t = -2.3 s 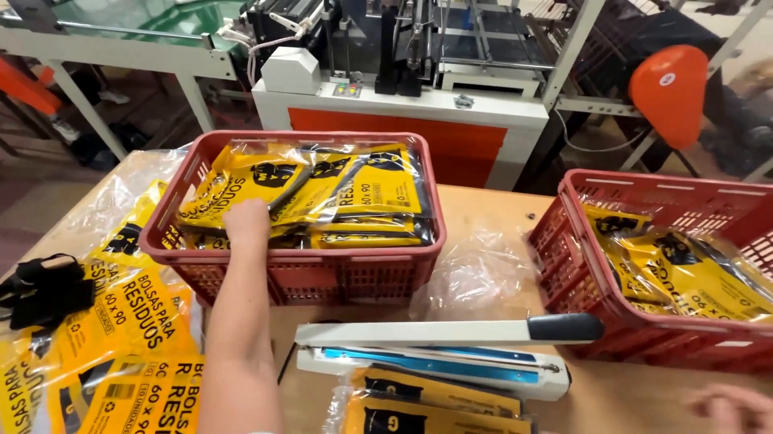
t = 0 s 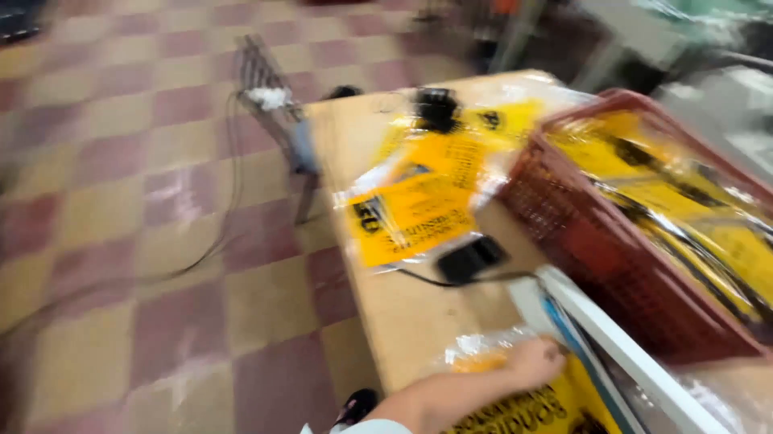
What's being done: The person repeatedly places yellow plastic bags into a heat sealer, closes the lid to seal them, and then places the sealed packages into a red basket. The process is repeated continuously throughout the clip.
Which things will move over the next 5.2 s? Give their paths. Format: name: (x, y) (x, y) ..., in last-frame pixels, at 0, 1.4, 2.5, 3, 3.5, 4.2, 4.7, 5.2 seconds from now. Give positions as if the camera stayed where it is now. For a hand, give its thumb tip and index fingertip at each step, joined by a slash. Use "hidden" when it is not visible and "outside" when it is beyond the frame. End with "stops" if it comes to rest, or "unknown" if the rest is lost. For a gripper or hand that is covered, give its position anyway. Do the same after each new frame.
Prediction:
white heat sealer lid with black handle: (622, 350) (636, 414) (651, 431) (655, 430) outside outside outside (659, 422)
yellow 60x90 trash bag pack: (531, 404) outside outside outside outside outside outside outside
left hand: (561, 363)/(555, 373) (551, 355)/(541, 358) (566, 401)/(553, 392) (563, 412)/(548, 392) (532, 397)/(536, 375) (556, 374)/(553, 371) (553, 368)/(545, 367) (534, 355)/(529, 358)
right hand: (589, 402)/(586, 396) (669, 417)/outside (656, 417)/outside (661, 420)/outside outside outside outside (670, 402)/(668, 432)

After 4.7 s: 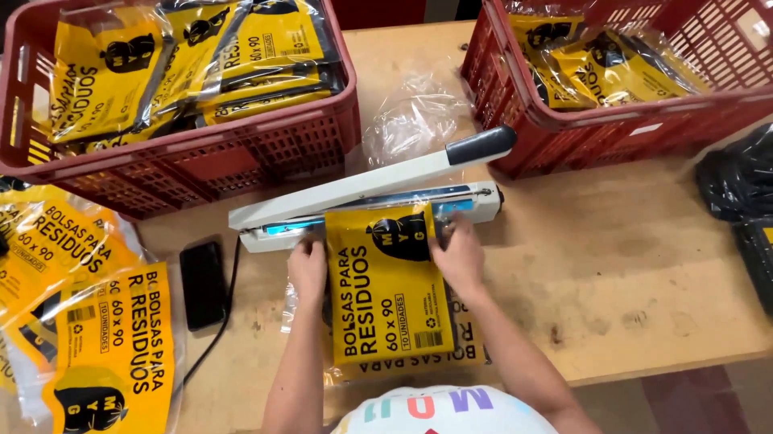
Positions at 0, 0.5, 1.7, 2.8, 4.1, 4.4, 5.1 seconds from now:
yellow 60x90 trash bag pack: (386, 285) (385, 287) (394, 282) (408, 285) hidden (567, 286) (567, 286)
yellow 60x90 trash bag pack: (191, 63) (191, 63) (191, 63) (191, 63) (200, 45) (177, 44) (372, 290)
left hand: (323, 241)/(324, 243) (313, 247)/(318, 248) (345, 250)/(342, 262) (372, 289)/(375, 285) (187, 87)/(189, 82) (188, 62)/(187, 72) (335, 298)/(320, 277)
right hand: (428, 236)/(449, 213) (358, 175)/(385, 178) (368, 180)/(397, 191) (380, 218)/(388, 218) unknown

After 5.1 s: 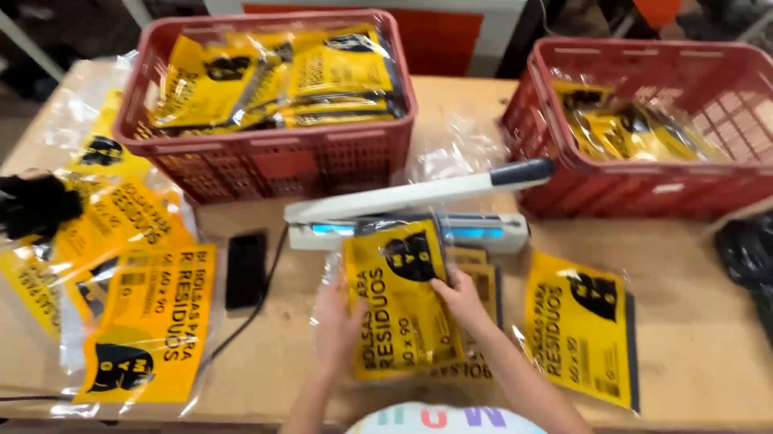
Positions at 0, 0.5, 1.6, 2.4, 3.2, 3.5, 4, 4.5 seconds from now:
white heat sealer lid with black handle: (420, 193) (420, 193) (420, 193) (409, 209) (414, 215) (415, 217) (408, 218) (418, 196)
yellow 60x90 trash bag pack: (399, 295) (414, 299) (406, 311) (402, 304) (410, 287) (410, 287) (409, 300) (409, 301)
left hand: (362, 299)/(352, 278) (335, 270)/(345, 271) (358, 251)/(358, 256) (350, 232)/(350, 240) (382, 253)/(379, 264) (387, 258)/(379, 263) (393, 272)/(374, 274) (380, 273)/(366, 266)
right hand: (431, 280)/(425, 268) (488, 276)/(488, 297) (459, 241)/(457, 243) (408, 192)/(426, 204) (406, 202)/(429, 214) (406, 203)/(430, 216) (408, 207)/(432, 216) (420, 223)/(423, 204)

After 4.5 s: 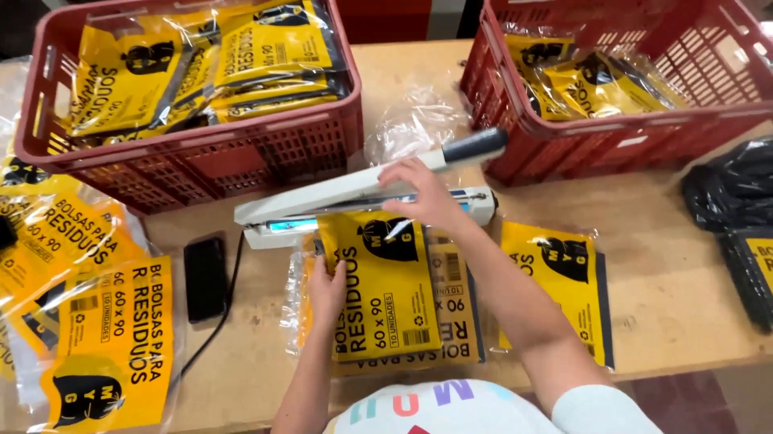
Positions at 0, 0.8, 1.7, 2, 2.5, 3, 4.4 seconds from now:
white heat sealer lid with black handle: (374, 180) (376, 182) (376, 182) (376, 182) (376, 182) (376, 182) (365, 208)
yellow 60x90 trash bag pack: (382, 287) (400, 315) (564, 282) (562, 310) stops
yellow 60x90 trash bag pack: (273, 41) (273, 41) (280, 35) (321, 133) (385, 310) (384, 295) (381, 287)
left hand: (347, 263)/(334, 257) (334, 261)/(336, 259) (256, 68)/(262, 71) (292, 180)/(300, 171) (357, 339)/(351, 312) (323, 238)/(323, 238) (348, 266)/(341, 269)
right hand: (379, 209)/(381, 188) (436, 291)/(438, 274) (545, 279)/(545, 275) (448, 254)/(419, 266) (428, 276)/(429, 267) (436, 214)/(439, 219) (372, 193)/(398, 194)

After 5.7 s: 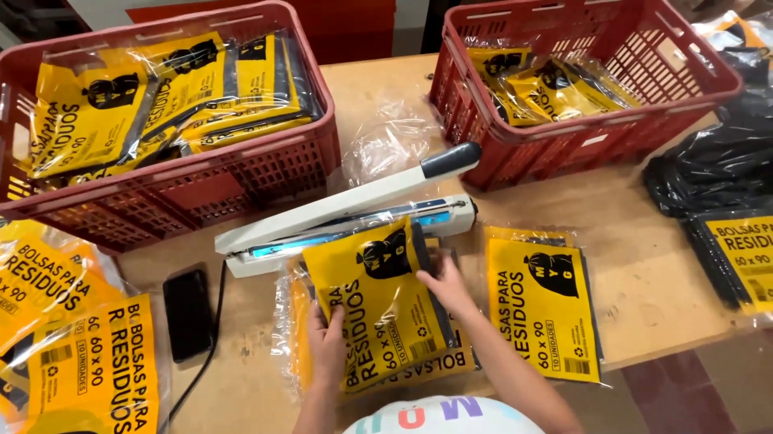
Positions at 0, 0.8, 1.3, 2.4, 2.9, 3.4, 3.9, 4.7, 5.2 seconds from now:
white heat sealer lid with black handle: (353, 200) (353, 200) (353, 200) (353, 200) (353, 200) (347, 222) (347, 224) (350, 219) (356, 202)
yellow 60x90 trash bag pack: (377, 304) (483, 282) (543, 270) (546, 306) stops
yellow 60x90 trash bag pack: (184, 82) (186, 77) (185, 69) (374, 322) (369, 309) stops
left hand: (341, 307)/(340, 300) (180, 127)/(177, 117) (189, 105)/(189, 103) (311, 284)/(299, 283) (298, 258)/(298, 258) (297, 254)/(298, 259) (324, 272)/(322, 284) (342, 286)/(328, 297) (331, 297)/(327, 289)

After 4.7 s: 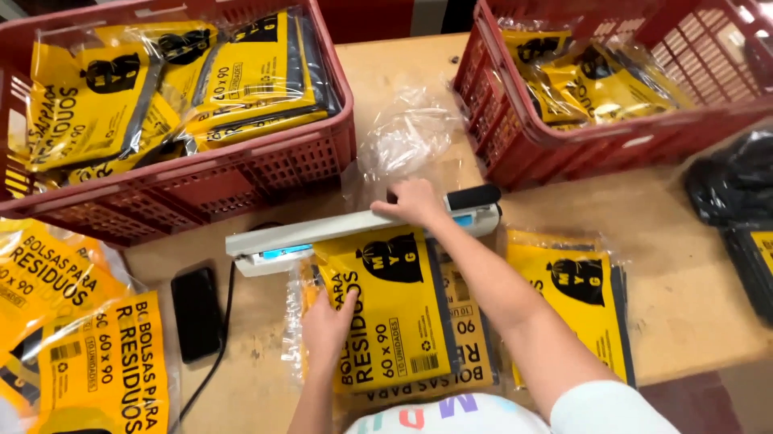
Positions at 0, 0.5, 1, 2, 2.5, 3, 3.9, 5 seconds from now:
white heat sealer lid with black handle: (365, 221) (374, 208) (374, 208) (374, 208) (374, 208) (374, 208) (374, 208) (374, 201)
yellow 60x90 trash bag pack: (386, 311) (384, 312) (407, 332) (558, 300) stops
yellow 60x90 trash bag pack: (244, 66) (244, 66) (244, 66) (261, 68) (266, 61) (265, 95) (389, 365) (383, 308)
left hand: (356, 293)/(341, 303) (344, 303)/(340, 292) (340, 293)/(338, 290) (237, 103)/(244, 96) (251, 93)/(254, 79) (246, 120)/(254, 116) (310, 339)/(318, 347) (312, 255)/(317, 258)
right hand: (367, 207)/(391, 201) (413, 245)/(412, 230) (456, 306)/(457, 295) (612, 308)/(634, 301) (475, 295)/(466, 287) (440, 323)/(416, 313) (452, 323)/(442, 325) (378, 200)/(384, 196)

